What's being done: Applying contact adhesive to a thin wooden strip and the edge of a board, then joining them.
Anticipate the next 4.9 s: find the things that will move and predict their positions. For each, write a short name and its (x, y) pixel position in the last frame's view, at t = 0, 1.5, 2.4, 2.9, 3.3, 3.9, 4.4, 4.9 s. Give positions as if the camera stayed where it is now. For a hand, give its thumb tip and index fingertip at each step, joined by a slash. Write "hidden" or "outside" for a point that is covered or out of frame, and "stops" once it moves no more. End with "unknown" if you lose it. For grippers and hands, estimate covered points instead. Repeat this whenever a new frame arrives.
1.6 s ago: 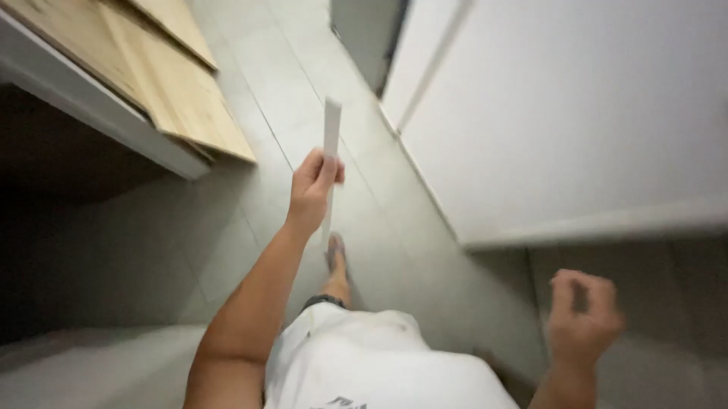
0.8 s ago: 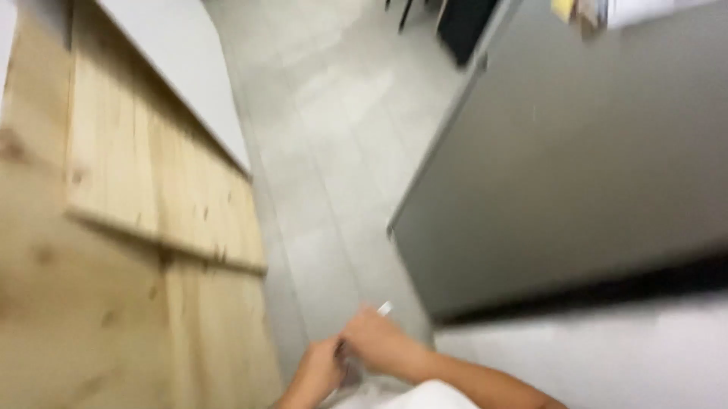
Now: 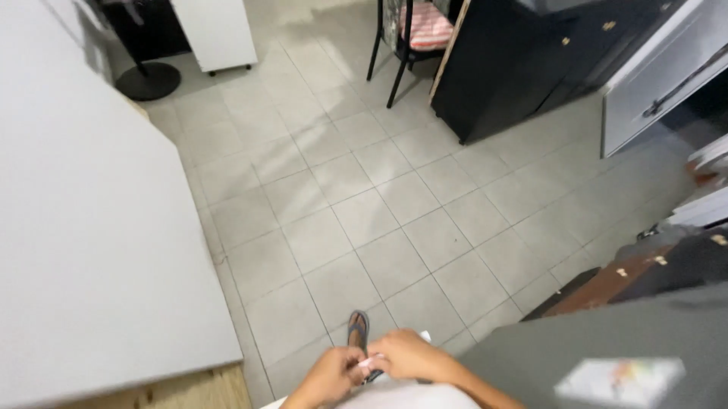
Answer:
short white edge-banding strip: (370, 362) outside outside outside outside outside outside outside
left hand: (372, 368)/(362, 377) outside outside outside outside outside outside outside
right hand: (371, 365)/(381, 365) outside outside outside outside outside outside outside

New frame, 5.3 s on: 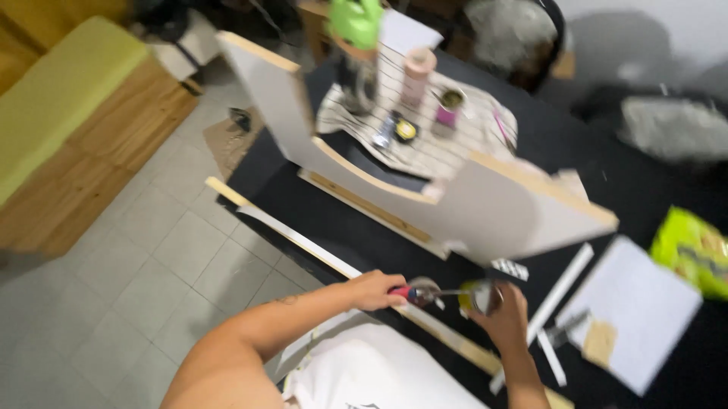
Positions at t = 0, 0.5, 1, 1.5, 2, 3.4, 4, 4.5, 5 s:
yellow adhesive can: (479, 299) (477, 306) (474, 305) (472, 305) (470, 305) (469, 310) stops
red-handled chisel: (419, 293) (445, 308) (451, 307) (458, 311) (465, 316) (465, 306) (464, 293) (483, 297) (469, 286)
left hand: (404, 301)/(400, 293) (428, 317)/(405, 312) (434, 310)/(411, 315) (445, 310)/(421, 316) (452, 317)/(427, 325) (469, 317)/(425, 315) (459, 294)/(429, 289) (473, 293)/(447, 284) (464, 284)/(442, 273)
right hand: (467, 310)/(491, 285) (460, 315)/(500, 291) (462, 316)/(501, 294) (462, 317)/(502, 299) (462, 317)/(501, 300) (464, 312)/(504, 307) stops

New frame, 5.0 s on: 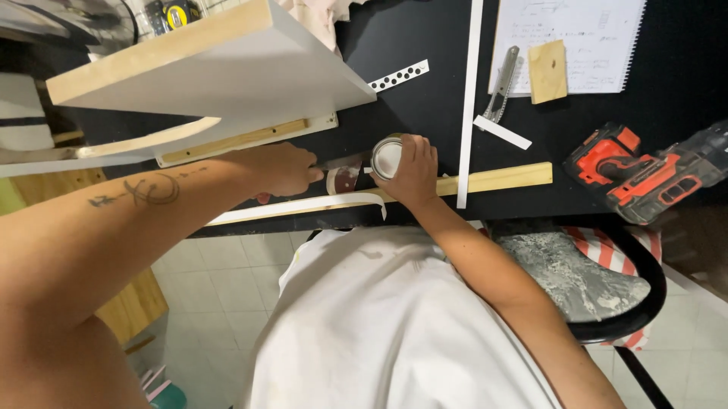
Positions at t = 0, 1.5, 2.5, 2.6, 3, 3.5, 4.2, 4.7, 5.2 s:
red-handled chisel: (317, 172) (314, 163) (319, 183) (312, 181) (322, 178) (324, 196) (315, 202) (332, 192) (333, 173)
left hand: (317, 171)/(305, 167) (266, 192)/(272, 182) (303, 186)/(305, 175) (304, 185)/(304, 174) (325, 182)/(324, 172) (337, 190)/(336, 177) (352, 180)/(335, 193) (368, 171)/(360, 180) (346, 159)/(340, 169)
right hand: (375, 170)/(402, 137) (375, 169)/(406, 131) (363, 168)/(372, 148) (365, 167)/(372, 148) (364, 164)/(372, 146) (375, 175)/(378, 141) stops

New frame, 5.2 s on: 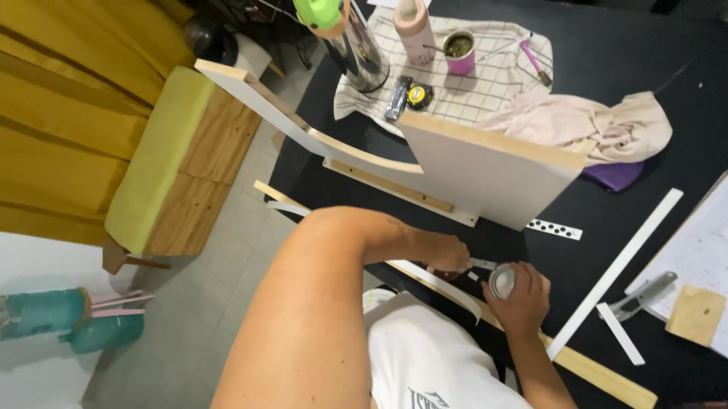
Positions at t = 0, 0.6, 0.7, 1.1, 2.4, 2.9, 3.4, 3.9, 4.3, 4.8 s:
red-handled chisel: (453, 261) (469, 273) (462, 279) (453, 269) (427, 262) (427, 260) (429, 260) (441, 265) (436, 260) (427, 257)
left hand: (474, 259)/(458, 261) (471, 278)/(461, 279) (477, 276)/(468, 282) (468, 274)/(450, 279) (457, 270)/(453, 266) (460, 268)/(446, 264) (463, 268)/(447, 264) (461, 275)/(448, 274) (461, 271)/(445, 264) (457, 272)/(445, 261)

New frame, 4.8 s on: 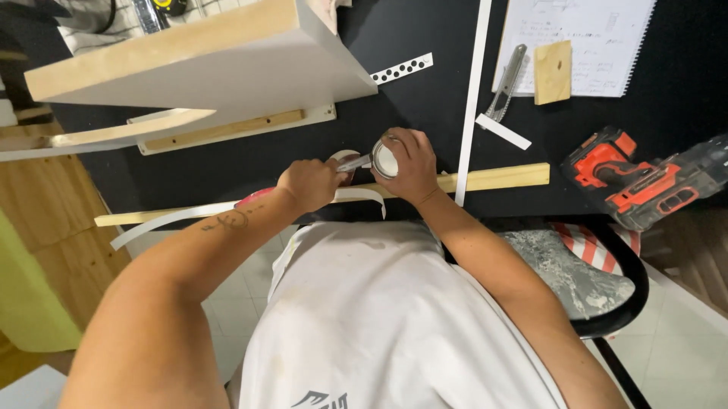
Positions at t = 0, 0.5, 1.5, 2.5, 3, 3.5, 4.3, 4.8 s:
red-handled chisel: (306, 182) (310, 178) (311, 163) (296, 169) (318, 164) (301, 177) (323, 168) (300, 175)
left hand: (342, 176)/(327, 172) (344, 175)/(333, 165) (348, 167)/(339, 154) (345, 168)/(328, 167) (351, 162)/(346, 154) (348, 172)/(332, 168) (357, 164)/(345, 159) (348, 170)/(328, 168)
right hand: (372, 162)/(382, 138) (372, 164)/(381, 140) (372, 163)/(380, 140) (380, 172)/(376, 130) (381, 170)/(377, 131) (386, 182)/(363, 121) (387, 169)/(381, 124) (391, 181)/(366, 133)

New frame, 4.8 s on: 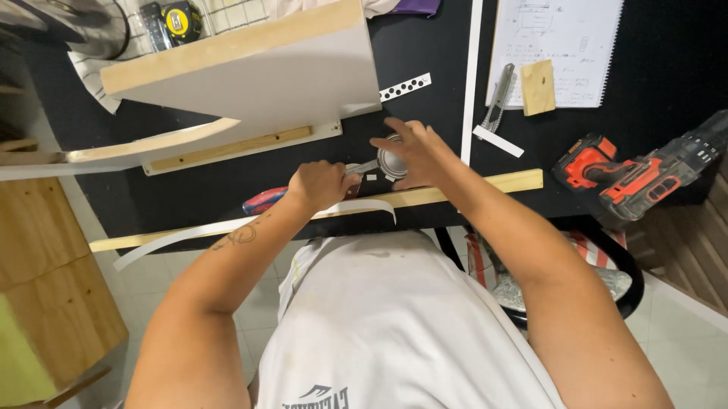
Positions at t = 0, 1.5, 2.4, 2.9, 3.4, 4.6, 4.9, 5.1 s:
red-handled chisel: (312, 185) (311, 158) (304, 172) (300, 171) (301, 177) (304, 163) (302, 173) (310, 178)
left hand: (358, 178)/(337, 179) (359, 163)/(337, 163) (349, 171)/(330, 172) (352, 171)/(329, 174) (353, 174)/(332, 180) (354, 164)/(326, 171) (354, 164)/(330, 180) (352, 173)/(326, 184)
right hand: (399, 188)/(375, 143) (396, 185)/(391, 138) (403, 191)/(372, 149) (400, 188)/(381, 139) (398, 190)/(377, 143) (402, 188)/(378, 144) (400, 187)/(375, 143) (402, 185)/(380, 155)

